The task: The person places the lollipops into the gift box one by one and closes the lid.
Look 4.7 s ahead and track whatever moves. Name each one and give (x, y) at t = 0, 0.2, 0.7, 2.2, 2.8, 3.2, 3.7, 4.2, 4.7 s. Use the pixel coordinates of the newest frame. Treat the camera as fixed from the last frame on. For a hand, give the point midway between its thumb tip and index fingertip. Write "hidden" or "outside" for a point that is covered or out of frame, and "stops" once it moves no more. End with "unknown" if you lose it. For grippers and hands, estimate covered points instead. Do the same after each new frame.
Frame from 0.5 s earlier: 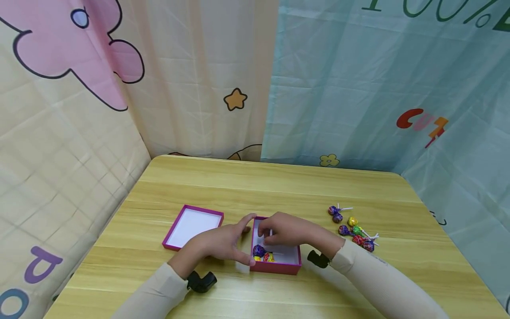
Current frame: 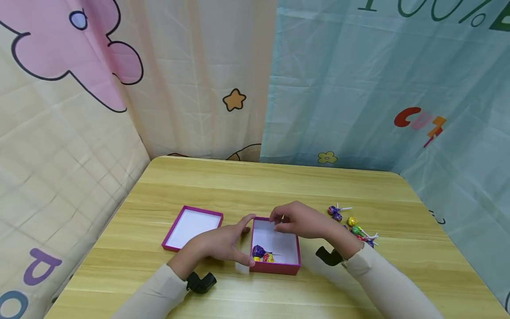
purple lollipop: (343, 230) (343, 230) (343, 230) (343, 230) (342, 230) (341, 230) (338, 228) (334, 226) (330, 226)
right hand: (271, 229) (279, 223) (302, 216) (339, 229) (340, 231) (339, 232) (336, 230) (332, 228) (330, 227)

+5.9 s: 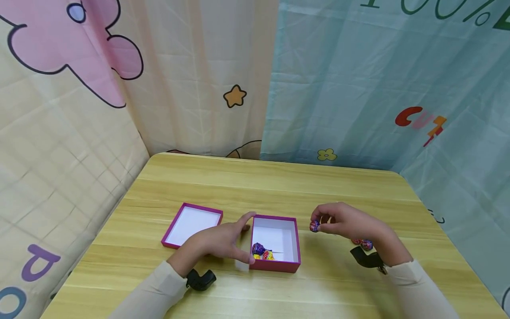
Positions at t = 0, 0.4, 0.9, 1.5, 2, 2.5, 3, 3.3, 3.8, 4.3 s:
purple lollipop: (314, 226) (308, 225) (293, 222) (278, 222) (270, 228) (266, 237) (267, 242) stops
right hand: (313, 228) (306, 228) (291, 226) (275, 225) (267, 232) (263, 241) (264, 245) (264, 245) (262, 246) (264, 241)

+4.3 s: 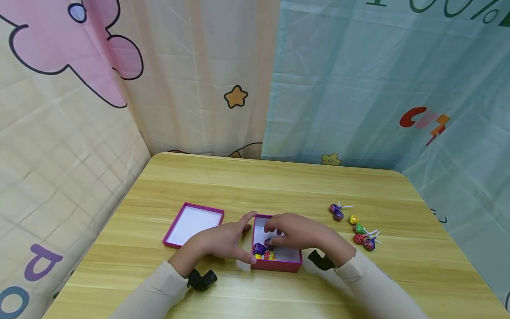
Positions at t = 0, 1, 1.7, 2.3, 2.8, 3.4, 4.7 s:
right hand: (266, 240) (303, 226) (335, 229) (355, 236) (364, 243) (366, 247) (361, 241)

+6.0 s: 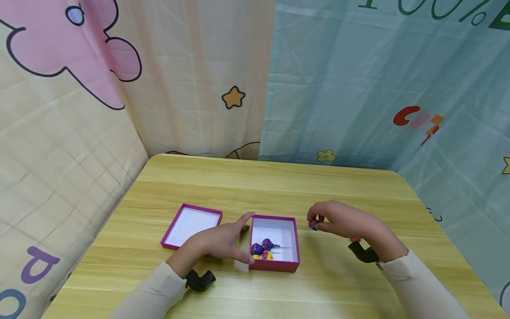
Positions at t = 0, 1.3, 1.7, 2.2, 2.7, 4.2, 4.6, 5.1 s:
purple lollipop: (314, 225) (282, 224) (275, 228) (266, 233) (260, 235) stops
right hand: (311, 229) (278, 229) (270, 232) (262, 236) (257, 238) (255, 240) (260, 236) (260, 237)

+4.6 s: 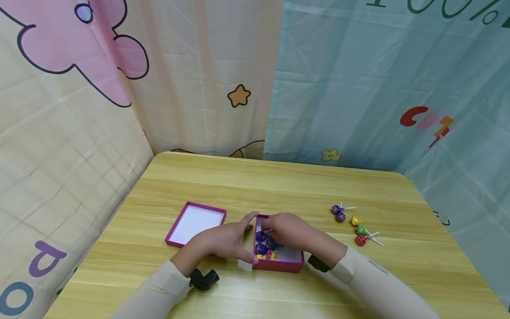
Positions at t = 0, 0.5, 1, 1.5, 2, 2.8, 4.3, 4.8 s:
right hand: (264, 236) (263, 236) (262, 239) (263, 241) (263, 241) (262, 241) (318, 227) (346, 228)

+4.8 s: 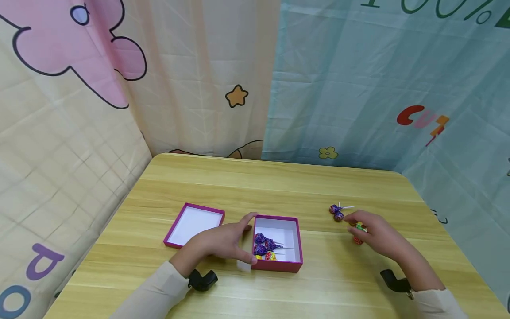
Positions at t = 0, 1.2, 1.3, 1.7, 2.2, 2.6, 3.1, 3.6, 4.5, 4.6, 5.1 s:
red lollipop: (358, 240) (358, 240) (358, 240) (357, 240) (352, 238) (346, 237) (339, 235) (332, 233) (307, 227) (302, 226) (288, 222)
right hand: (345, 227) (355, 243) (355, 244) (354, 245) (349, 243) (343, 240) (337, 239) (330, 237) (306, 231) (301, 231) (286, 227)

